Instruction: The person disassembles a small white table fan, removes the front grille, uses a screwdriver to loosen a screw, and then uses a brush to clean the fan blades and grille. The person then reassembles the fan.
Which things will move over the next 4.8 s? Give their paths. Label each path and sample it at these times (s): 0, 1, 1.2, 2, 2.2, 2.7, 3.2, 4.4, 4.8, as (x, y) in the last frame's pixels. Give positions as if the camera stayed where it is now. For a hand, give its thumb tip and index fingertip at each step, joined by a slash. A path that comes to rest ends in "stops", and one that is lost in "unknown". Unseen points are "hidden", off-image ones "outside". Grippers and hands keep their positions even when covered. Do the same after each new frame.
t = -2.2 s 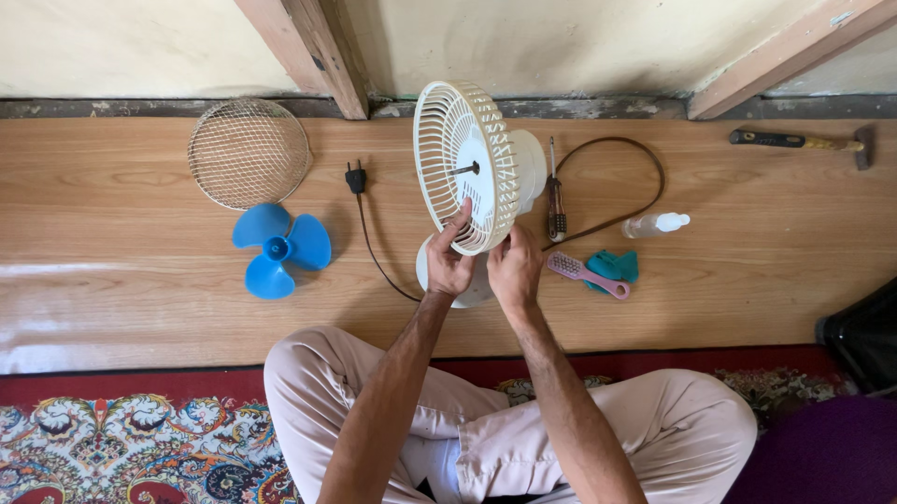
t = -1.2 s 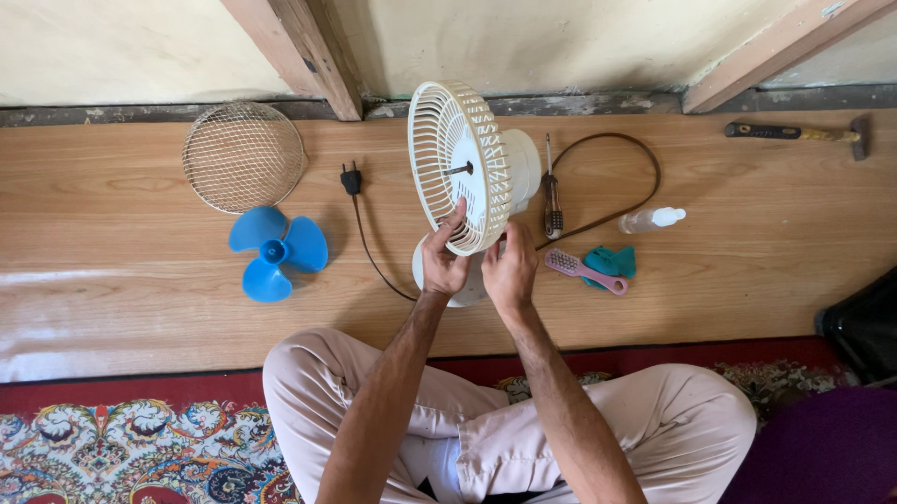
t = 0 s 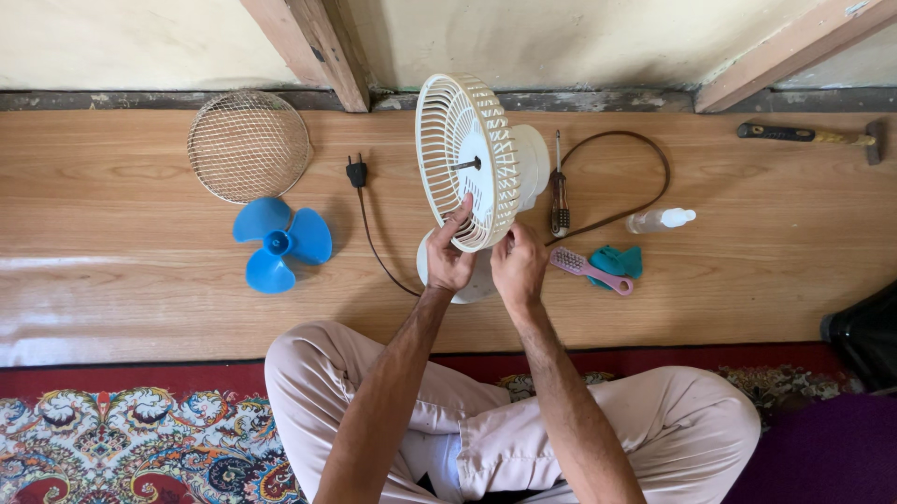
small white table fan: (484, 179) (481, 180) (480, 180) (485, 173) (489, 166) (495, 152) stops
left hand: (476, 235)/(468, 197) (474, 235)/(466, 196) (476, 235)/(466, 196) (478, 235)/(467, 192) (478, 229)/(473, 183) (479, 210)/(476, 168) (484, 200)/(481, 158) stops
right hand: (503, 235)/(504, 228) (497, 234)/(503, 222) (493, 232)/(505, 225) (496, 229)/(507, 222) (498, 223)/(506, 219) (496, 212)/(511, 212) (509, 208)/(503, 187) (503, 200)/(508, 197) (503, 213)/(501, 195)

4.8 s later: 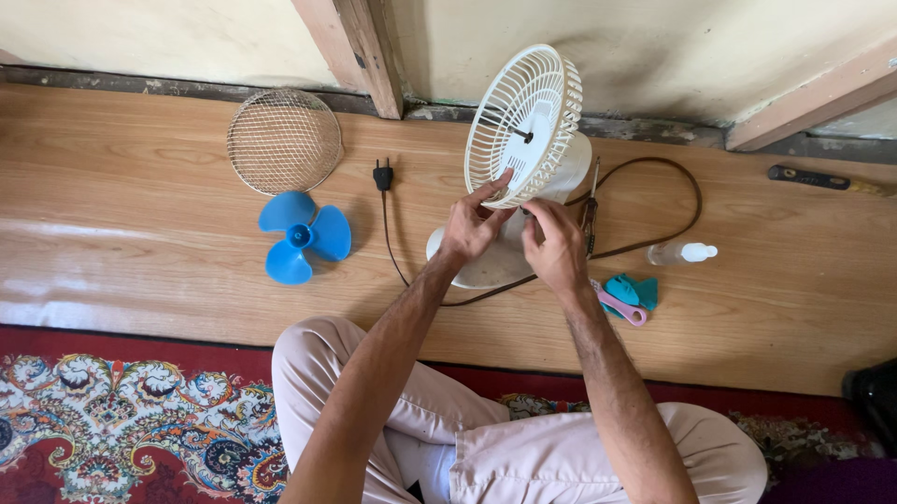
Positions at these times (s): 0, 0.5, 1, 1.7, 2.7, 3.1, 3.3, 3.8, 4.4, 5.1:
small white table fan: (526, 157) (517, 159) (521, 178) (513, 199) (510, 202) (522, 219) stops
small metal screw: (524, 209) (550, 201) (576, 194) (567, 216) (556, 244) (592, 235) (613, 234) (648, 236) (612, 225) (634, 214)
pink cleaning brush: (615, 302) (615, 302) (615, 302) (615, 302) (615, 302) (615, 302) (615, 302) (615, 302) (598, 270) (594, 261)
left hand: (509, 210)/(508, 170) (503, 214)/(502, 173) (496, 236)/(504, 193) (465, 238)/(498, 214) (454, 232)/(480, 190) (453, 225)/(453, 208) (583, 290)/(589, 278) (650, 241)/(644, 225) (611, 222)/(605, 217) (635, 215)/(636, 213)
right hand: (526, 218)/(526, 201) (524, 221)/(523, 205) (581, 206)/(582, 199) (567, 229)/(569, 221) (557, 257)/(559, 246) (599, 247)/(600, 234) (620, 242)/(618, 228) (649, 248)/(649, 233) (592, 279)/(603, 262) (594, 266)/(599, 243)

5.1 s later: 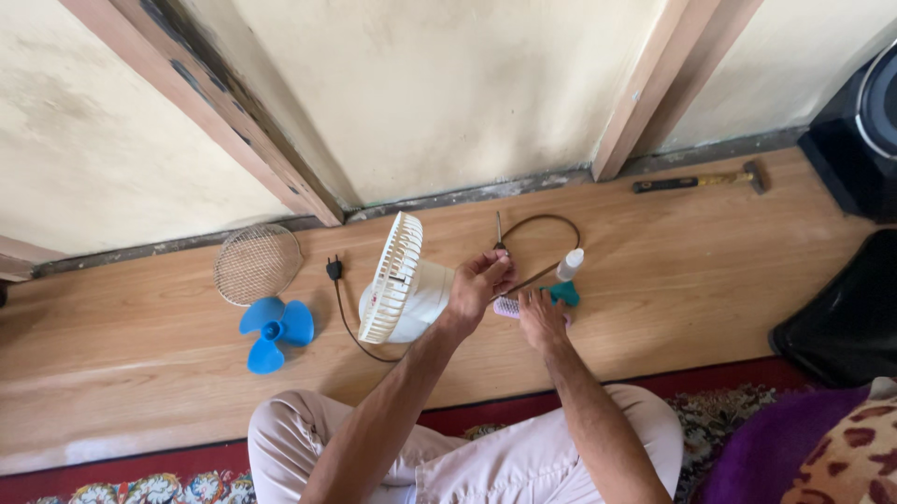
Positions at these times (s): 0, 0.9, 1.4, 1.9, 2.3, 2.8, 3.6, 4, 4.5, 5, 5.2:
small metal screw: (505, 258) (506, 190) (495, 199) (486, 190) hidden hidden hidden (474, 189) (477, 200) (480, 211) (466, 201)
pink cleaning brush: (523, 309) (543, 168) (540, 188) (539, 184) (521, 197) (529, 197) (518, 203) (537, 187) (513, 211) (526, 201) (535, 191)
left hand: (503, 258)/(508, 257) (501, 202)/(505, 193) (491, 199)/(504, 192) (468, 199)/(484, 190) (479, 207)/(495, 205) (473, 202)/(490, 196) (466, 206)/(483, 202) (456, 200)/(475, 186) (470, 215)/(483, 204) (463, 212)/(483, 203) (455, 212)/(472, 198)
right hand: (526, 314)/(523, 293) (555, 183)/(559, 167) (545, 201)/(547, 177) (543, 198)/(550, 188) (525, 210)/(533, 198) (531, 205)/(543, 199) (523, 213)/(534, 203) (543, 197)/(553, 189) (518, 220)/(528, 205) (536, 208)/(546, 202) (542, 200)/(552, 189)

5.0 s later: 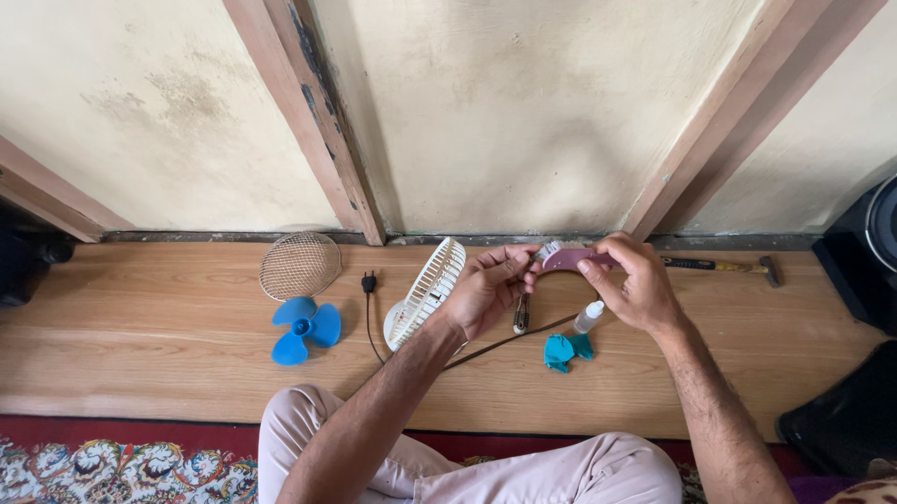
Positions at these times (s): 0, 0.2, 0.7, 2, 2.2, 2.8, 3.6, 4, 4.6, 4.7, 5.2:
small metal screw: (535, 258) (526, 247) hidden hidden (479, 249) hidden hidden (392, 262) (379, 287) (380, 286) hidden
pink cleaning brush: (576, 258) (586, 250) (566, 260) (525, 262) (521, 263) (459, 260) (438, 268) (430, 266) (413, 285) (417, 285) (386, 287)
left hand: (521, 256)/(539, 252) (515, 253)/(531, 245) (528, 267)/(535, 256) (490, 261)/(471, 270) (474, 258)/(453, 264) (426, 258)/(413, 253) (400, 272)/(406, 253) (379, 269)/(386, 246) (370, 290)/(374, 269) (368, 291)/(372, 271) (357, 295)/(361, 272)
right hand: (583, 265)/(591, 263) (590, 258)/(599, 252) (569, 270)/(577, 264) (525, 269)/(531, 262) (520, 272)/(529, 266) (459, 269)/(468, 261) (436, 274)/(449, 262) (424, 272)/(438, 264) (412, 292)/(421, 280) (413, 290)/(425, 278) (386, 293)/(397, 282)

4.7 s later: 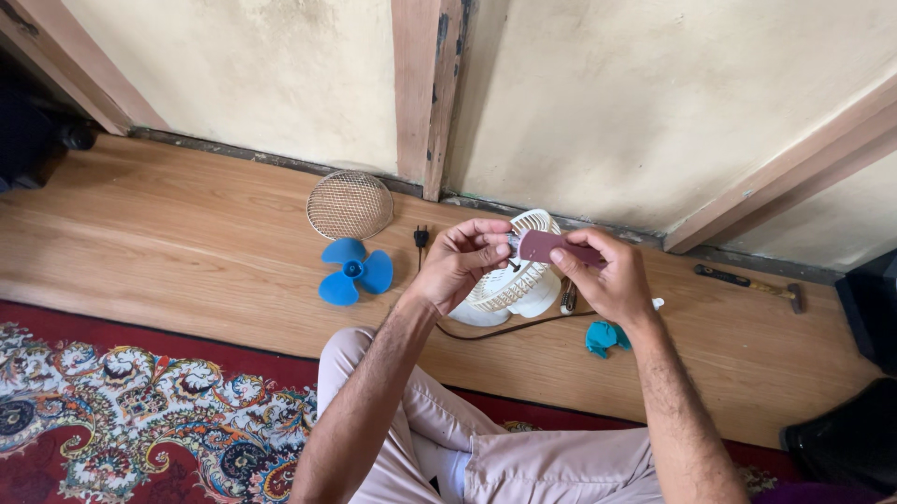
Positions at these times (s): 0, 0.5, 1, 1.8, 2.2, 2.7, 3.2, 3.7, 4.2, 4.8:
small metal screw: (512, 244) hidden hidden (450, 226) (452, 229) (443, 241) (434, 252) (424, 263) (432, 260) (441, 256)
pink cleaning brush: (555, 249) (525, 246) (522, 232) (503, 236) (480, 223) (457, 235) (446, 235) (459, 241) (437, 255) (479, 242)
left hand: (498, 247)/(505, 227) (486, 248)/(492, 225) (474, 243)/(480, 222) (442, 232)/(442, 211) (448, 238)/(448, 221) (426, 239)/(427, 230) (430, 243)/(436, 244) (409, 237)/(422, 245) (436, 252)/(444, 248) (430, 253)/(442, 262)
right hand: (555, 254)/(561, 244) (528, 252)/(534, 243) (523, 237)/(536, 227) (505, 239)/(516, 234) (485, 231)/(491, 221) (461, 241)/(474, 229) (451, 242)/(466, 233) (464, 247)/(477, 238) (448, 257)/(458, 244) (488, 244)/(496, 233)

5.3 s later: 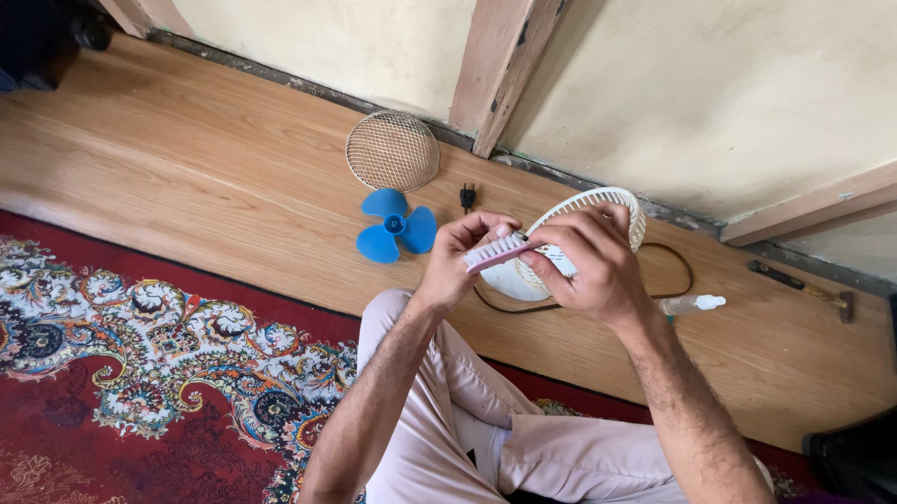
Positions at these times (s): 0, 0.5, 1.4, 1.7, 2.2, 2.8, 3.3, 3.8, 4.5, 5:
small metal screw: (520, 237) (494, 232) (504, 250) (502, 249) (492, 246) (406, 210) (364, 219) (354, 222) (341, 227) (335, 225)
pink cleaning brush: (510, 248) (571, 213) (547, 252) (565, 248) (540, 236) (487, 203) (430, 216) (447, 228) (454, 231) (444, 229)
left hand: (502, 229)/(515, 228) (481, 228)/(492, 216) (494, 248)/(507, 236) (490, 244)/(501, 232) (484, 238)/(495, 227) (405, 202)/(408, 194) (361, 223)/(360, 218) (345, 228)/(345, 214) (345, 232)/(340, 214) (336, 233)/(333, 214)
right hand: (525, 258)/(536, 243) (577, 222)/(592, 209) (554, 256)/(566, 245) (571, 252)/(586, 240) (550, 238)/(562, 228) (494, 225)/(499, 202) (436, 235)/(441, 217) (445, 251)/(454, 236) (452, 248)/(463, 235) (449, 249)/(459, 242)

